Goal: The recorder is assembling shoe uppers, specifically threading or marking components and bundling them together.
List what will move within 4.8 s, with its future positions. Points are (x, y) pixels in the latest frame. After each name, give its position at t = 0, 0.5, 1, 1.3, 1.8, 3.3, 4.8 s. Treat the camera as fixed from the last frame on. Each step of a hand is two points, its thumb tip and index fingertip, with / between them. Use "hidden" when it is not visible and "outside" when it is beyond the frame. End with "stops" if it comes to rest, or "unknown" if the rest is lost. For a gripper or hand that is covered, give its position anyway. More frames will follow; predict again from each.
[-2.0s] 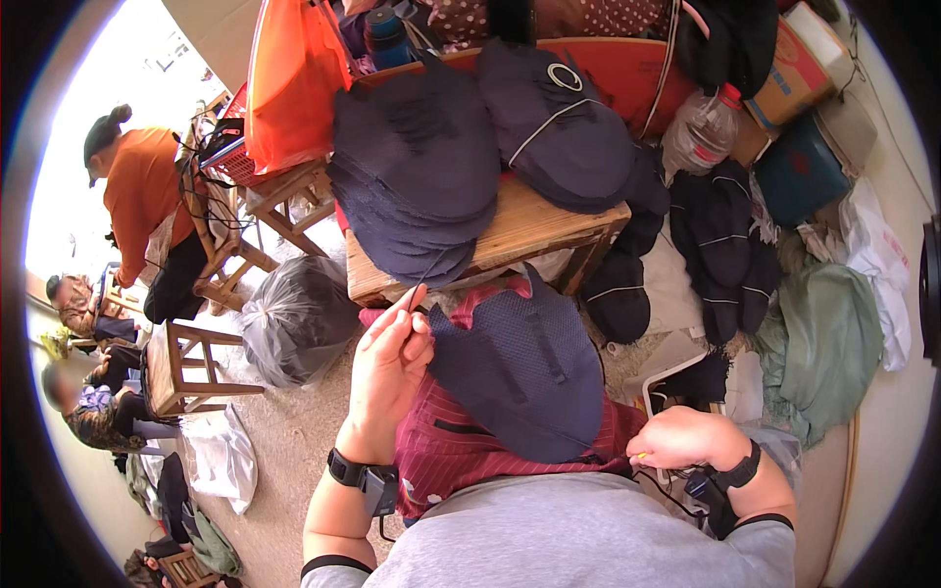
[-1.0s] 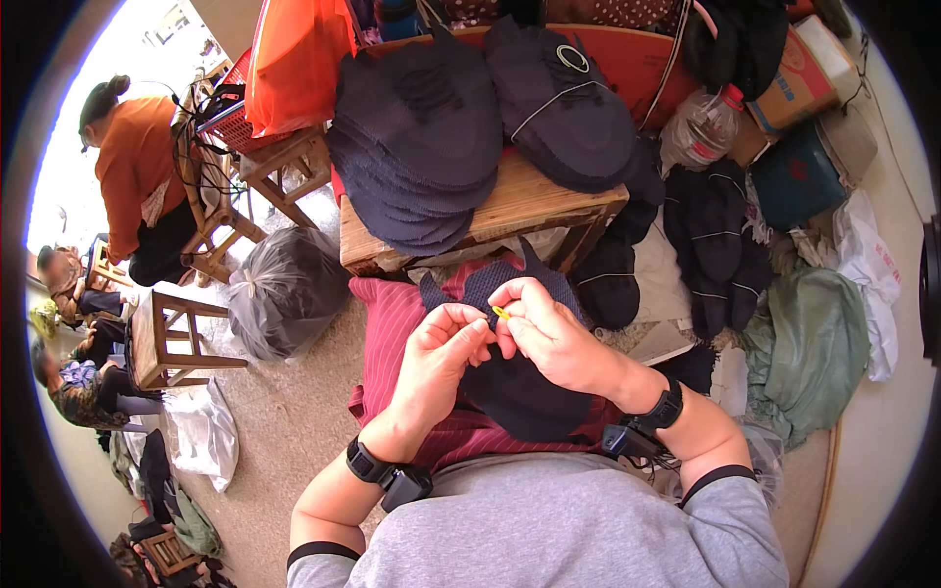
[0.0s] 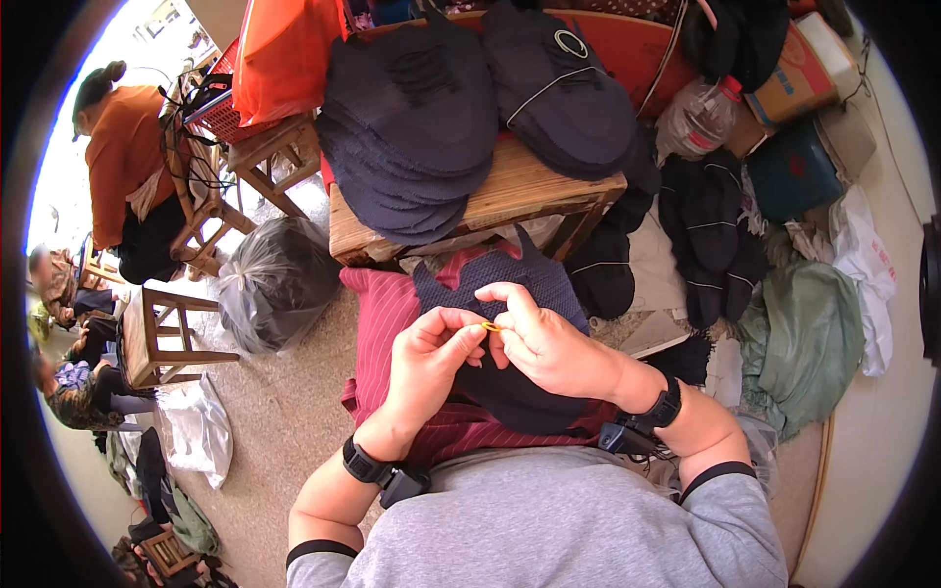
navy mesh shoe upper: (497, 301) (497, 301) (497, 301) (497, 301) (497, 301) hidden (525, 350)
yellow lacing needle: (493, 326) (499, 341) (507, 358) (545, 352) (574, 279) (542, 297) (480, 356)
black shoelace: (481, 328) (478, 347) (474, 370) (486, 378) hidden hidden (509, 318)
left hand: (478, 328)/(482, 323) (492, 375)/(489, 373) (416, 351)/(421, 349) (479, 360)/(493, 353) (509, 383)/(506, 346) unknown
right hand: (501, 335)/(490, 299) (509, 380)/(482, 333) (528, 351)/(499, 340) (537, 379)/(498, 361) (564, 309)/(538, 318) (559, 294)/(558, 295) (522, 307)/(537, 292)

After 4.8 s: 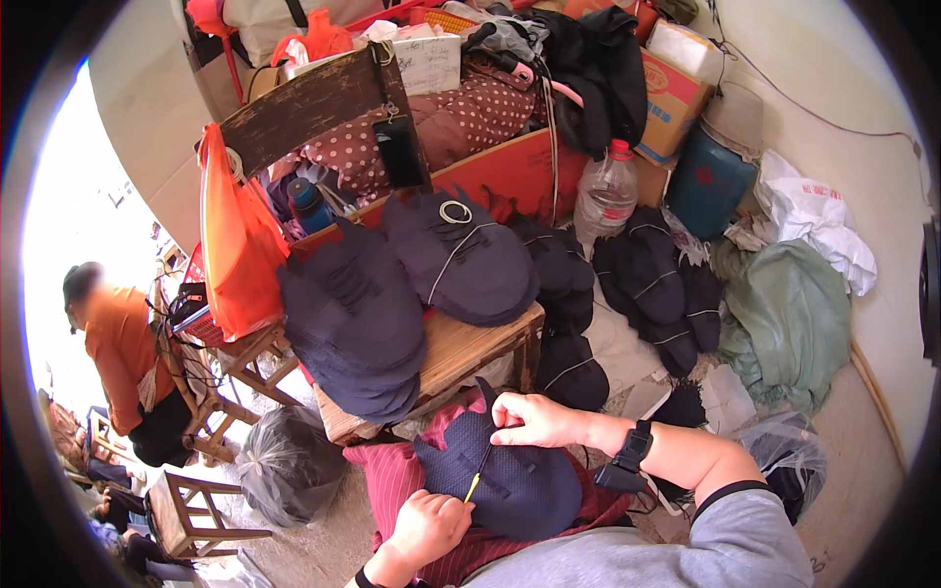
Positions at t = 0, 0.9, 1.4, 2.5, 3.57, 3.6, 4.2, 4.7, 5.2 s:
navy mesh shoe upper: (503, 473) (529, 472) (511, 470) (530, 481) (520, 477) (520, 479) (522, 481) (508, 477) (503, 481)
yellow lacing needle: (472, 488) (509, 429) (504, 443) (484, 467) (466, 500) (463, 502) (386, 527) (330, 539) (364, 524)
black shoelace: (485, 453) (536, 452) hidden hidden (482, 469) (481, 470) (475, 473) (399, 484) (405, 487)
left hand: (474, 510)/(452, 521) (529, 512)/(532, 472) (527, 532)/(532, 480) (531, 530)/(538, 480) (465, 521)/(448, 523) (463, 524)/(448, 526) (458, 489)/(453, 484) (305, 495)/(304, 480) (347, 499)/(350, 485)
right hand: (492, 441)/(502, 425) (534, 412)/(528, 417) (528, 434)/(530, 429) (508, 450)/(507, 446) (496, 469)/(502, 443) (497, 469)/(504, 442) (492, 467)/(504, 426) (496, 461)/(512, 419) (503, 456)/(513, 415)

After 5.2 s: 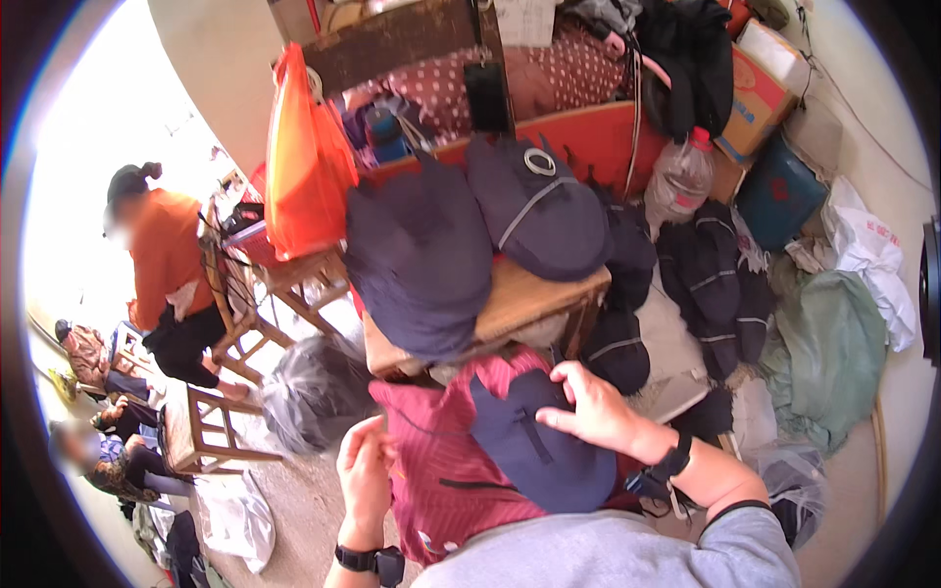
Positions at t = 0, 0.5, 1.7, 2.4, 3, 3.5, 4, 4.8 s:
yellow lacing needle: (383, 463) (435, 448) hidden (481, 461) (519, 448) (528, 429) (545, 417) (557, 414)
black shoelace: (434, 431) (542, 407) (496, 443) (532, 419) (526, 415) (520, 414) (521, 413) (524, 429)
left hand: (372, 434)/(378, 420) (508, 434)/(503, 424) (424, 484)/(421, 480) (475, 452)/(482, 417) (495, 462)/(507, 438) (514, 443)/(503, 446) (529, 437)/(518, 438) (536, 448)/(503, 441)
right hand: (541, 416)/(560, 376) (573, 400)/(571, 404) (563, 400)/(566, 401) (571, 380)/(577, 370) (563, 400)/(574, 389) (556, 425)/(561, 405) (547, 428)/(549, 412) (552, 414)/(546, 410)

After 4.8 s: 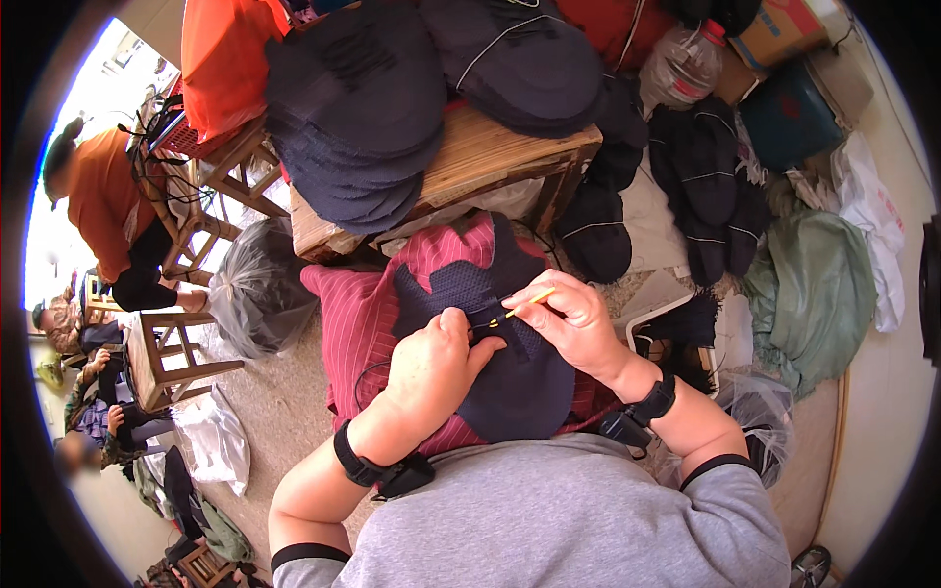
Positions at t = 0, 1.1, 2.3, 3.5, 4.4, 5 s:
navy mesh shoe upper: (497, 341) (492, 349) (505, 348) (521, 351) (511, 346) (519, 351)
yellow lacing needle: (523, 306) hidden (546, 269) (526, 338) (471, 396) (292, 280)
black shoelace: (482, 323) (633, 270) (508, 307) (529, 308) (442, 391) (417, 332)
left hand: (498, 347)/(457, 336) (486, 356)/(457, 305) (489, 408)/(484, 331) (494, 400)/(530, 366) (456, 419)/(442, 415) (273, 310)/(283, 292)
right hand: (518, 306)/(511, 301) (753, 202)/(739, 204) (531, 290)/(538, 288) (555, 340)/(562, 327) (517, 349)/(536, 323) (529, 355)/(545, 331)

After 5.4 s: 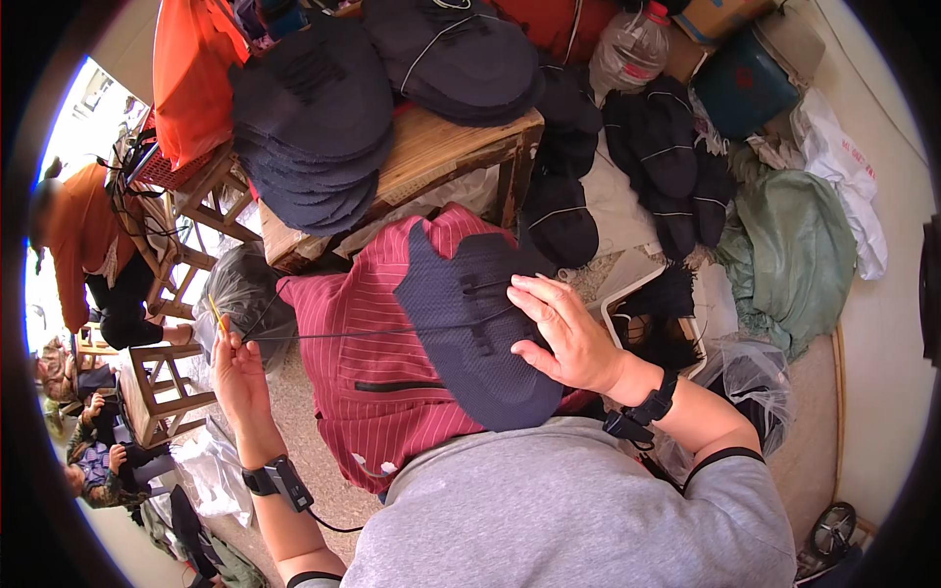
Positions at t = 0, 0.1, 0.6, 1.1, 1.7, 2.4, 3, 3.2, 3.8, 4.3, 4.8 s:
navy mesh shoe upper: (482, 326) (468, 331) (462, 330) (471, 329) (472, 327) (479, 331) (477, 335) (474, 337) (479, 336) (478, 333) (476, 296)
yellow lacing needle: (218, 316) (214, 312) (449, 352) (476, 339) (503, 326) (519, 343) (557, 302) (541, 281) (589, 215) (553, 283) (542, 250)
black shoelace: (375, 334) (367, 336) (385, 322) (445, 307) (447, 300) (473, 308) (497, 331) (493, 338) (547, 320) (510, 334) (468, 285)
left hand: (221, 333)/(225, 314) (218, 330)/(222, 313) (422, 369)/(422, 359) (459, 352)/(460, 345) (469, 373)/(459, 338) (475, 372)/(474, 342) (466, 375)/(461, 344) (454, 401)/(448, 360) (457, 418)/(459, 357) (455, 419)/(461, 368) (438, 384)/(448, 337)
right hand: (514, 352)/(510, 297) (503, 354)/(496, 294) (512, 355)/(500, 307) (515, 354)/(505, 325) (533, 316)/(532, 307) (538, 350)/(571, 341) (563, 304)/(576, 306) (546, 282)/(538, 291) (600, 241)/(597, 233) (548, 288)/(547, 293) (532, 253)/(531, 260)

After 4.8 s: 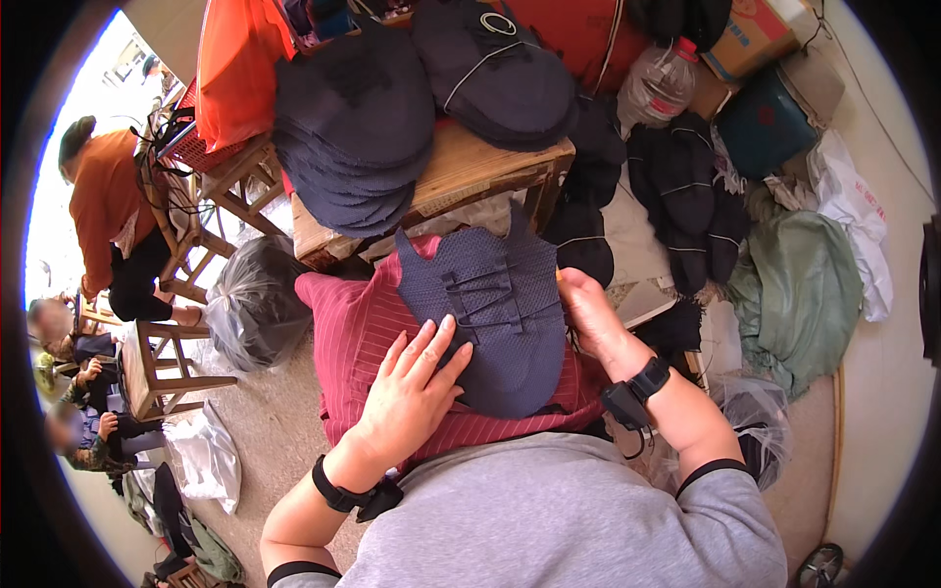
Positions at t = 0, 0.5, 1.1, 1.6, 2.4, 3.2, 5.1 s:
navy mesh shoe upper: (493, 312) (489, 318) (481, 318) (474, 304) (476, 316) stops
yellow lacing needle: (559, 273) (512, 288) (522, 267) (447, 349) (447, 349) (456, 340) (460, 336)
left hand: (450, 392)/(464, 348) (476, 380)/(463, 335) (472, 402)/(463, 341) (452, 355)/(460, 338) (435, 364)/(434, 355) (443, 352)/(440, 346) (443, 347)/(436, 345)
right hand: (548, 276)/(547, 282) (502, 303)/(508, 290) (508, 291)/(518, 274) (475, 363)/(483, 355) (499, 342)/(497, 322) (501, 347)/(488, 325) (504, 322)/(497, 312)

